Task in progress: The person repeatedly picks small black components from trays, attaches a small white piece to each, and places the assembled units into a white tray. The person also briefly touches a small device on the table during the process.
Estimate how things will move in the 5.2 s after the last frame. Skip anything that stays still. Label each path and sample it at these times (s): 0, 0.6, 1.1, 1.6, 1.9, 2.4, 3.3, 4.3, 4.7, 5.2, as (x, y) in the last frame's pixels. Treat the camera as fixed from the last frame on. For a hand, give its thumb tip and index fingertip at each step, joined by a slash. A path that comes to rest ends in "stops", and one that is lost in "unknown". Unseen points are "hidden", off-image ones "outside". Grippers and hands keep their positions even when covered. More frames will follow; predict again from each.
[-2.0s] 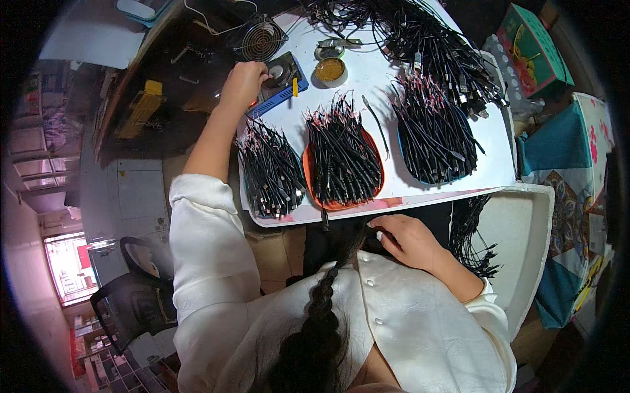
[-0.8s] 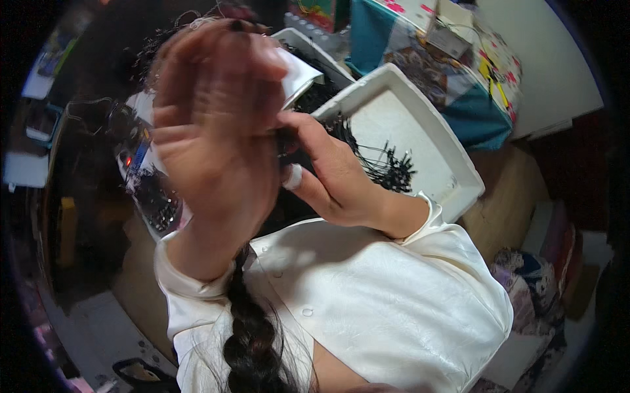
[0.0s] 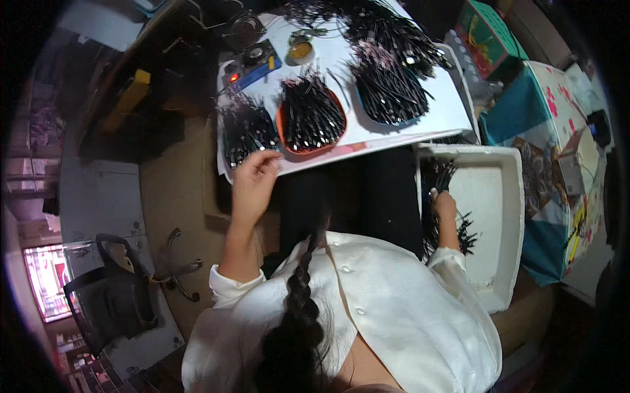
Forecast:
black cable bunch with red and white wire ends: hidden hidden (267, 124) (249, 147) (225, 160) (236, 185) (251, 175) (263, 175) (274, 174) (303, 156)
short black connector cable: hidden hidden hidden hidden hidden hidden hidden (333, 109) (339, 121) (338, 162)
left hand: (276, 161)/(280, 156) (227, 115)/(227, 115) (228, 144)/(230, 140) (231, 133)/(245, 126) (205, 145)/(212, 139) (219, 165)/(226, 159) (238, 153)/(248, 150) (254, 151)/(265, 148) (263, 145)/(275, 142) (282, 119)/(297, 115)
right hand: (435, 191)/(442, 198) (299, 129)/(305, 123) (273, 118)/(278, 111) (273, 176)/(279, 169) (315, 168)/(318, 163) (296, 162)/(298, 148) (309, 87)/(316, 83) (323, 106)/(339, 105) (332, 116)/(346, 121) (342, 168)/(349, 166)

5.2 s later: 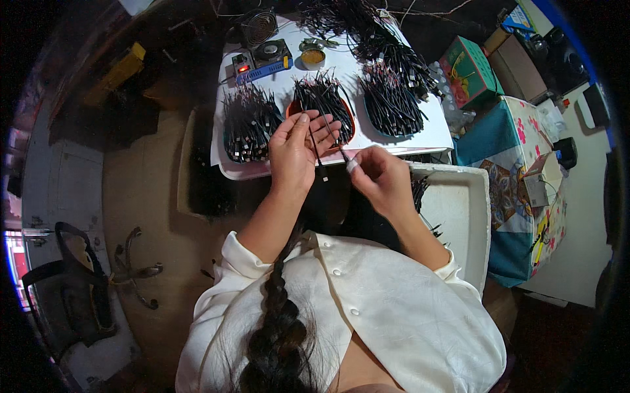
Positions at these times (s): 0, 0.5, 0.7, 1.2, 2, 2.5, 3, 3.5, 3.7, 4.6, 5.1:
black cable bunch with red and white wire ends: (317, 152) (354, 162) (361, 163) (361, 170) (369, 165) (348, 168) (348, 158) (362, 165) (368, 159) (382, 181) (364, 167)
short black connector cable: (348, 162) (356, 159) (363, 160) (362, 168) hidden hidden hidden hidden hidden hidden hidden
short black connector cable: hidden hidden hidden hidden hidden (399, 104) (413, 95) (365, 156) hidden hidden hidden
left hand: (303, 114)/(316, 113) (354, 159)/(356, 149) (359, 164)/(361, 150) (351, 166)/(361, 161) (364, 174)/(370, 168) (354, 148)/(360, 146) (351, 134)/(358, 129) (365, 148)/(370, 135) (367, 153)/(370, 141) (379, 184)/(384, 187) (371, 164)/(377, 164)
right hand: (352, 168)/(358, 167) (385, 158)/(384, 144) (376, 152)/(377, 145) (376, 163)/(369, 155) (383, 152)/(374, 143) (400, 103)/(404, 100) (404, 87)/(406, 83) (368, 160)/(368, 156) (382, 156)/(381, 151) (391, 169)/(383, 164) (398, 58)/(403, 58)

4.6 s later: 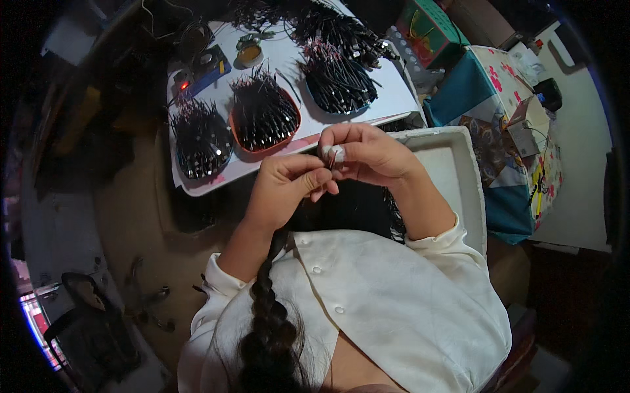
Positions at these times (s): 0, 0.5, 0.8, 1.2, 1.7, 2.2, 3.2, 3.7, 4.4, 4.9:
black cable bunch with red and white wire ends: (328, 169) (310, 156) (289, 162) (312, 146) (286, 199) (306, 227) (324, 216) (338, 232) (344, 229) (338, 212)
black USB cable: hidden (344, 29) (339, 22) (349, 118) (294, 225) hidden hidden hidden hidden hidden
left hand: (326, 172)/(333, 173) (317, 151)/(325, 150) (296, 145)/(304, 146) (300, 116)/(315, 113) (281, 171)/(298, 171) (305, 215)/(319, 207) (321, 221)/(330, 206) (331, 236)/(342, 231) (341, 231)/(349, 230) (336, 214)/(344, 215)
right hand: (334, 153)/(325, 149) (338, 30)/(344, 29) (337, 24)/(349, 21) (364, 103)/(366, 113) (320, 211)/(318, 202) (345, 195)/(336, 183) (343, 219)/(338, 211) (351, 223)/(333, 212) (351, 224)/(344, 217) (342, 202)/(335, 199)

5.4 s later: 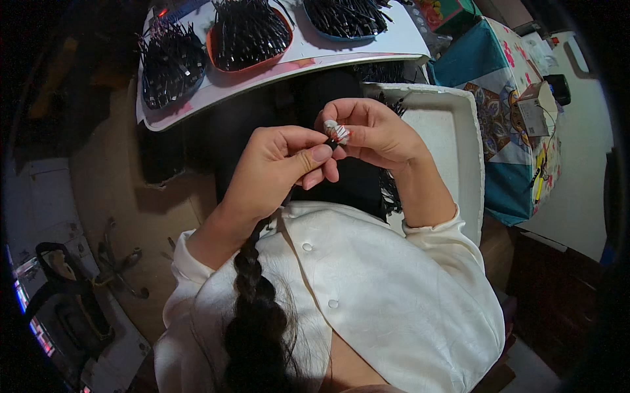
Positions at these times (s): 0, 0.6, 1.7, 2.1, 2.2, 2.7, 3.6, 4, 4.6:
black cable bunch with red and white wire ends: (332, 144) (334, 143) (332, 142) (327, 136) (326, 138) (324, 162) (334, 160) (338, 159) (326, 193)
left hand: (330, 148)/(342, 151) (333, 147)/(343, 151) (332, 145)/(342, 149) (326, 141)/(336, 147) (325, 143)/(334, 147) (321, 165)/(326, 172) (330, 167)/(332, 156) (324, 168)/(330, 152) (317, 198)/(325, 191)
right hand: (339, 134)/(328, 130) (342, 136)/(331, 129) (343, 137)/(337, 130) (353, 101)/(345, 111) (358, 104)/(352, 120) (374, 138)/(365, 112) (362, 162)/(364, 149) (351, 158)/(349, 163) (347, 187)/(343, 183)

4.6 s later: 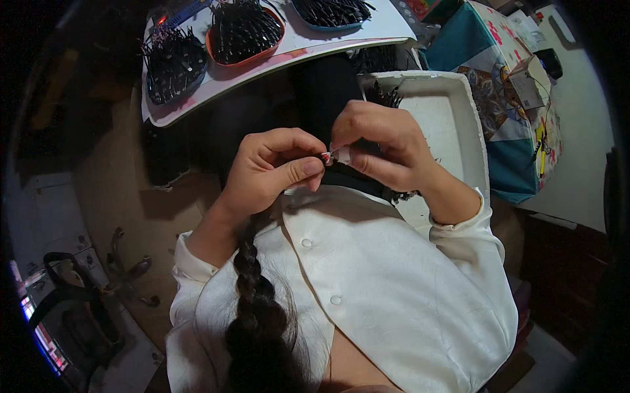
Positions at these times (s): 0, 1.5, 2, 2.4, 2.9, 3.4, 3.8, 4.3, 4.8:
black cable bunch with red and white wire ends: (325, 159) (328, 152) (315, 167) (318, 156) (307, 85) outside outside outside (162, 6)
left hand: (317, 164)/(324, 158) (318, 159)/(323, 152) (314, 171)/(324, 162) (311, 163)/(323, 150) (303, 87)/(310, 84) outside outside outside outside
right hand: (345, 152)/(341, 148) (340, 141)/(334, 151) (332, 164)/(335, 152) (337, 165)/(333, 141) (319, 88)/(322, 72) (282, 89)/(272, 82) (291, 108)/(271, 96) (294, 107)/(276, 97) (293, 110)/(283, 103)

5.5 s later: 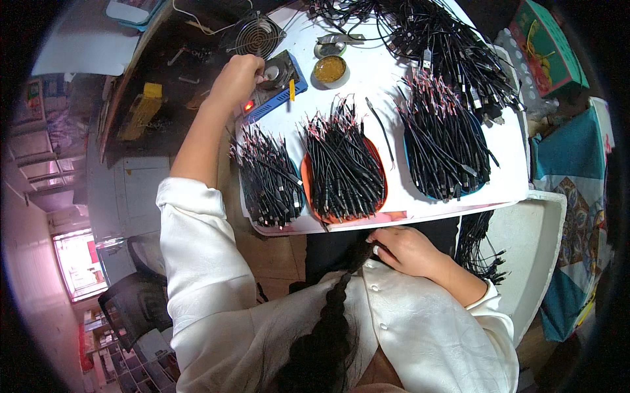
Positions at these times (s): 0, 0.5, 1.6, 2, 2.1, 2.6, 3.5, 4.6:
black cable bunch with red and white wire ends: (248, 86) (225, 103) (479, 224) hidden hidden hidden hidden hidden
short black connector cable: hidden hidden hidden hidden hidden (283, 165) (289, 223) (348, 295)
short black connector cable: hidden hidden hidden hidden hidden hidden (345, 143) (351, 296)
left hand: (260, 78)/(256, 73) (245, 79)/(245, 77) (314, 242)/(321, 234) (249, 174)/(245, 177) (253, 160)/(246, 169) (231, 190)/(233, 189) (281, 209)/(292, 206) (340, 298)/(351, 287)
right hand: (380, 251)/(375, 240) (384, 259)/(378, 248) (481, 229)/(484, 234) (445, 238)/(453, 238) (397, 221)/(407, 219) (289, 156)/(292, 154) (343, 140)/(356, 134) (366, 302)/(369, 288)

